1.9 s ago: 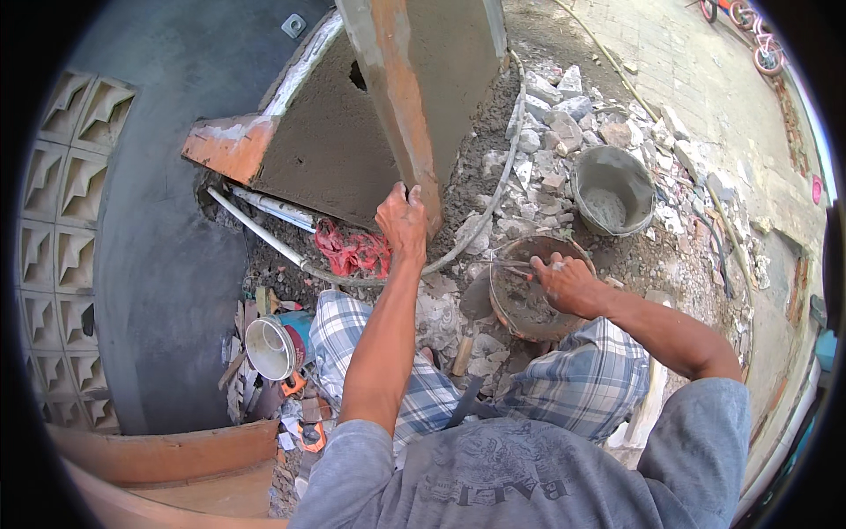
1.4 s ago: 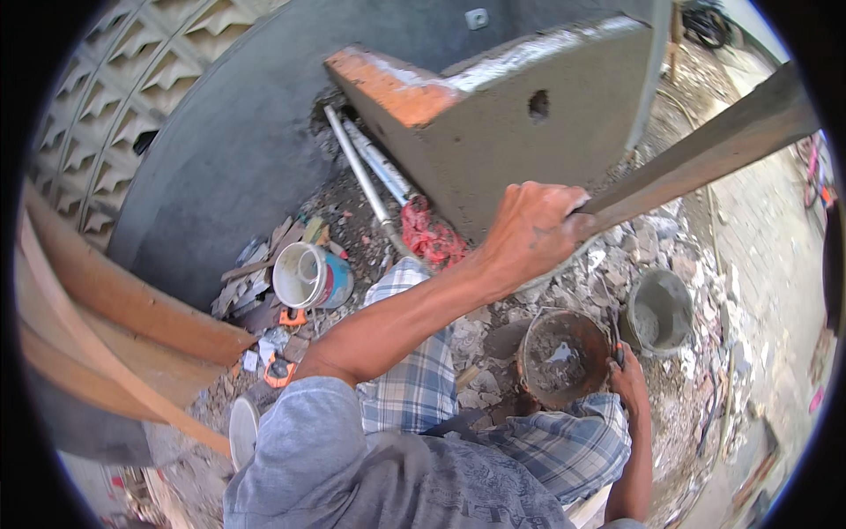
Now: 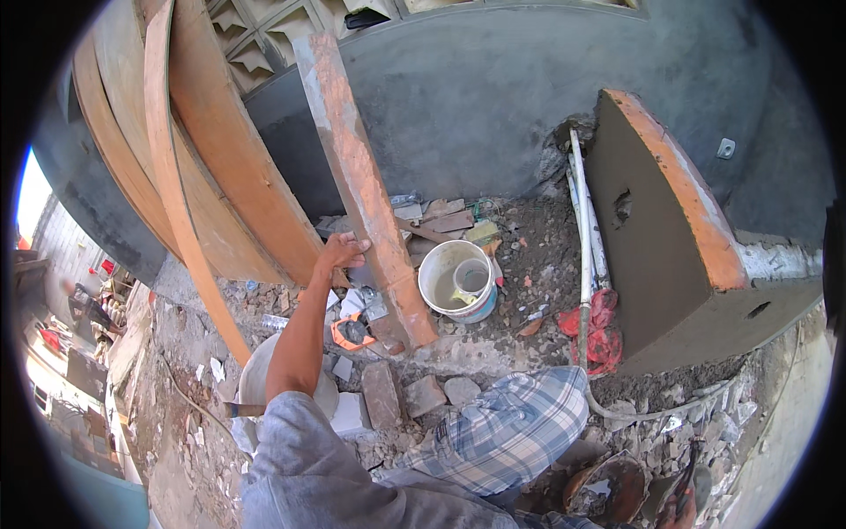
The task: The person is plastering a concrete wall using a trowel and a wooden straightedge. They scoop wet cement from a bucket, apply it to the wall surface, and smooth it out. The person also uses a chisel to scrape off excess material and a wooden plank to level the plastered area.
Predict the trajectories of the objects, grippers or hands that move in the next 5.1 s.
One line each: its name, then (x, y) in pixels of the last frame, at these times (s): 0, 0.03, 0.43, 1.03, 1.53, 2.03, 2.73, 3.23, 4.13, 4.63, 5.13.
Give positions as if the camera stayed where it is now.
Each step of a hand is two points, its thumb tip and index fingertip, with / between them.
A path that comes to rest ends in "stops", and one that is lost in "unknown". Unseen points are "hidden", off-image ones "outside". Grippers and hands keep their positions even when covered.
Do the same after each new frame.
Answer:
long orange wooden straightedge plank: (364, 192) (370, 193) (388, 219) (409, 199) stops
dark metal hand tool with orange-black grip: (687, 476) (691, 476) (676, 461) (549, 363) (504, 354) (505, 359) hidden hidden hidden hidden hidden
thin bent metal rod clamp: hidden hidden (675, 407) (492, 323) (385, 363) hidden hidden hidden hidden hidden hidden
large rectangular plastering float: outside outside outside outside outside outside outside outside hidden (621, 321) (707, 288)
left hand: (373, 242)/(370, 240) (374, 239)/(371, 238) (383, 236)/(373, 234) (464, 306)/(485, 298) (368, 344)/(375, 346) (301, 347)/(299, 335) (426, 344)/(428, 311) (470, 409)/(476, 361) (553, 421)/(549, 349) (540, 402)/(529, 345) (535, 397)/(525, 342)
right hand: (671, 494)/(687, 478) (673, 494)/(689, 478) (670, 494)/(682, 476) (582, 386)/(561, 348) (515, 362)/(514, 347) (500, 360)/(505, 342) (639, 451)/(643, 435) outside (747, 497)/(753, 486) (624, 369)/(652, 353) (687, 338)/(702, 339)

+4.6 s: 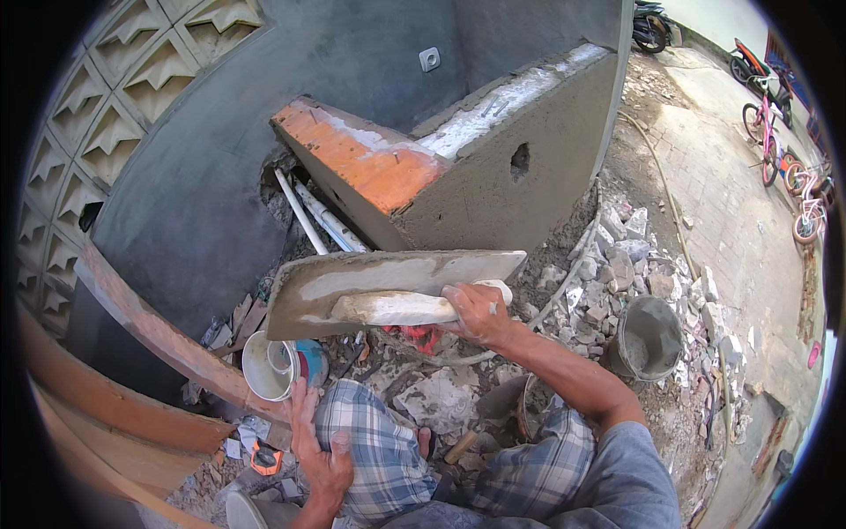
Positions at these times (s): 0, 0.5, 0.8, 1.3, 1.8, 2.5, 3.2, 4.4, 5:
large rectangular plastering float: (390, 296) (461, 191) (513, 192) (471, 186) (389, 282) (542, 210) (557, 212) (393, 261) (414, 248)
left hand: (348, 430)/(312, 390) (340, 430)/(308, 390) (340, 429)/(307, 390) (329, 436)/(301, 395) (334, 435)/(306, 395) (317, 442)/(293, 401) (316, 443)/(292, 400) (322, 432)/(300, 398) (336, 430)/(315, 396)
right hand: (440, 324)/(446, 294) (483, 245)/(502, 230) (528, 242)/(532, 237) (490, 238)/(507, 226) (439, 331)/(460, 301) (524, 264)/(536, 251) (550, 227)/(552, 228) (440, 305)/(462, 280) (459, 294)/(482, 270)

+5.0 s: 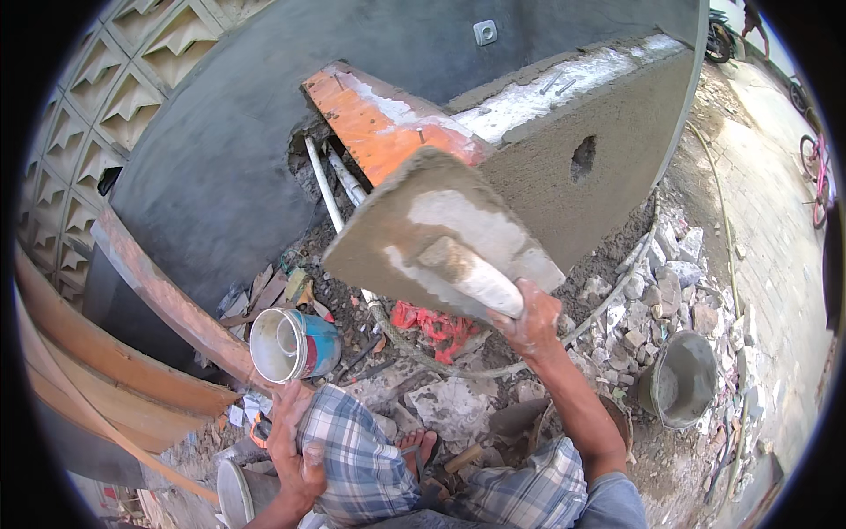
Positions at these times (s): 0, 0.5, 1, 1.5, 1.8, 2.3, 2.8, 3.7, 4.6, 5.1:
large rectangular plastering float: (443, 245) (665, 194) (694, 254) (553, 296) (440, 224) (481, 250) (381, 257) (408, 279) (574, 277) (550, 228)
left hand: (318, 445)/(306, 398) (302, 447)/(296, 398) (278, 401)/(294, 357) (272, 404)/(299, 360) (273, 397)/(299, 354) (269, 392)/(296, 356) (259, 400)/(286, 354) (262, 389)/(290, 347) (285, 391)/(295, 342) (268, 405)/(286, 353)
right hand: (489, 304)/(519, 280) (666, 215)/(665, 216) (567, 437)/(642, 397) (517, 388)/(553, 360) (421, 283)/(452, 256) (451, 358)/(507, 322) (345, 276)/(368, 252) (387, 333)/(412, 298) (541, 325)/(572, 308) (526, 256)/(556, 242)

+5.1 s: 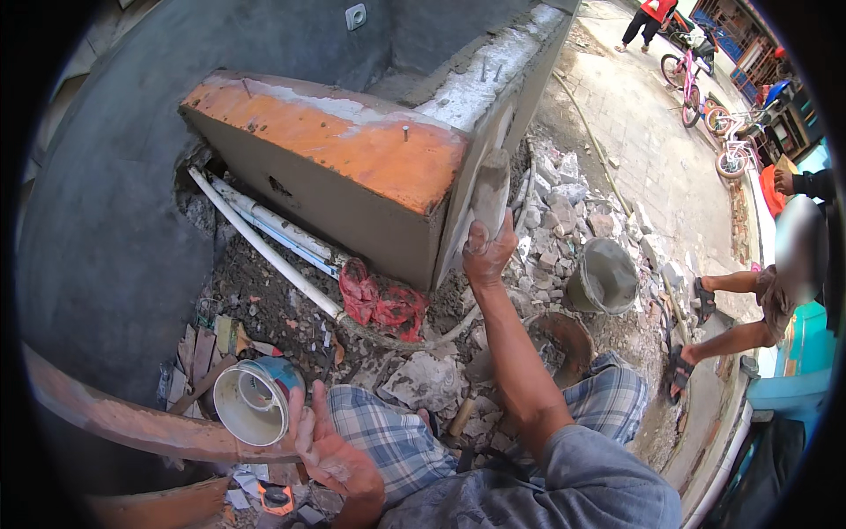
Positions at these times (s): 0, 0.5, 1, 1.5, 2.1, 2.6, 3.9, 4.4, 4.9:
large rectangular plastering float: (482, 192) (432, 216) (576, 139) (693, 253) (621, 391) (601, 387) (595, 370) (612, 377) (623, 366)
pointed trowel with wooden handle: (473, 386) (473, 386) (473, 386) (473, 386) (473, 386) (473, 386) (473, 386) (457, 370) (463, 344)
left hand: (328, 465)/(301, 405) (348, 450)/(322, 389) (361, 435)/(358, 397) (374, 415)/(334, 378) (428, 414)/(377, 390) (431, 422)/(385, 397) (501, 391)/(479, 375) (453, 407)/(438, 400) (469, 396)/(451, 389)
right hand: (474, 221)/(486, 202) (436, 264)/(461, 239) (586, 140)/(579, 148) (708, 260)/(710, 257) (630, 391)/(630, 388) (603, 391)/(611, 387) (598, 391)/(607, 385) (604, 379)/(605, 375) (616, 361)/(612, 359)

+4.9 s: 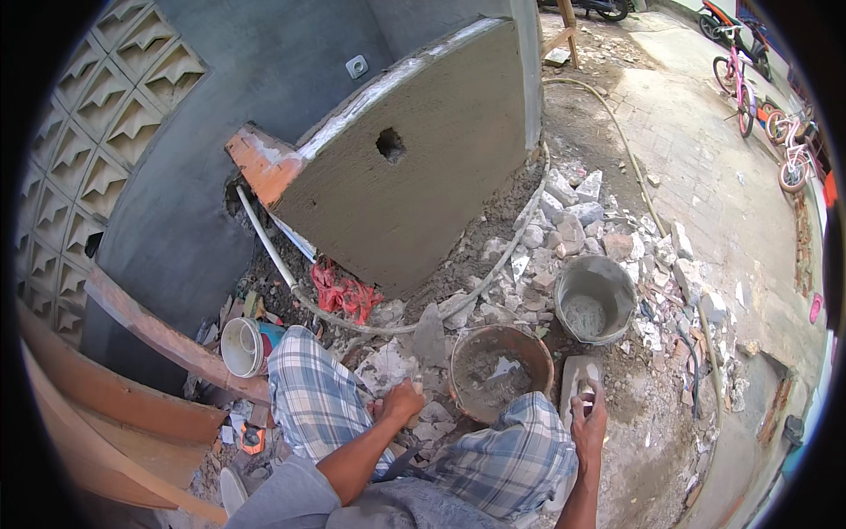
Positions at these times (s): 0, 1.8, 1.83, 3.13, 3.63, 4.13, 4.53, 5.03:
large rectangular plastering float: (582, 403) (561, 387) (561, 387) (561, 387) (561, 387) (585, 425) (657, 409) (327, 208)
pointed trowel with wooden handle: (426, 346) (410, 227) (398, 222) (547, 350) (526, 380) stops
left hand: (420, 396)/(409, 386) (330, 399)/(293, 361) (332, 396)/(297, 358) (330, 344)/(326, 320) (334, 341)/(329, 317) (345, 343)/(340, 318) (375, 363)/(374, 342) (387, 333)/(387, 285)
right hand: (577, 396)/(579, 394) (463, 290)/(472, 252) (454, 285)/(462, 246) (571, 389)/(580, 379) (540, 377)/(562, 400) (574, 460)/(590, 461) (634, 448)/(649, 449) (445, 294)/(446, 258)

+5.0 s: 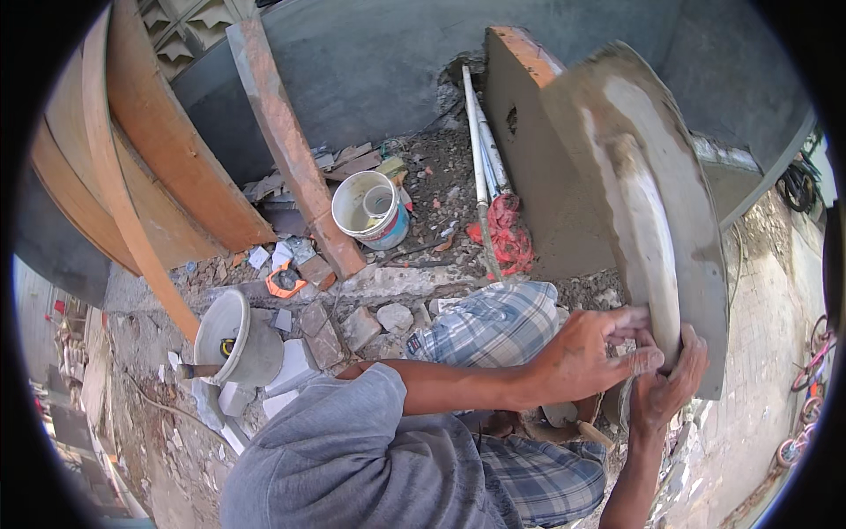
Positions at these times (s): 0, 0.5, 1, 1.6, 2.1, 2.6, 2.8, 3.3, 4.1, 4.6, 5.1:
large rectangular plastering float: (645, 218) (327, 121) (384, 87) (384, 123) (397, 122) stops
pointed trowel with wooden handle: (571, 421) (571, 421) (571, 421) (571, 421) (571, 421) (571, 421) (575, 421) (597, 522) hidden hidden outside
orange-brown cement bucket: (549, 423) (549, 423) (549, 423) (549, 423) (549, 423) (549, 393) (565, 415) (589, 521) outside stops
left hand: (649, 361)/(648, 318) (336, 140)/(335, 141) (397, 105)/(382, 111) (381, 131)/(374, 124) (460, 340)/(460, 253) (468, 337)/(466, 255) (474, 333)/(480, 262) (482, 339)/(488, 270) (482, 329)/(481, 270) (484, 321)/(480, 265) (451, 362)/(439, 312)
right hand: (648, 343)/(678, 328) (485, 267)/(504, 202) (579, 361)/(596, 349) (646, 369)/(652, 369) (587, 382)/(594, 369) (563, 399)/(572, 393) (578, 456)/(585, 453) outside/(612, 526) (576, 520)/(602, 515) (586, 450)/(601, 444) (541, 495)/(551, 487)

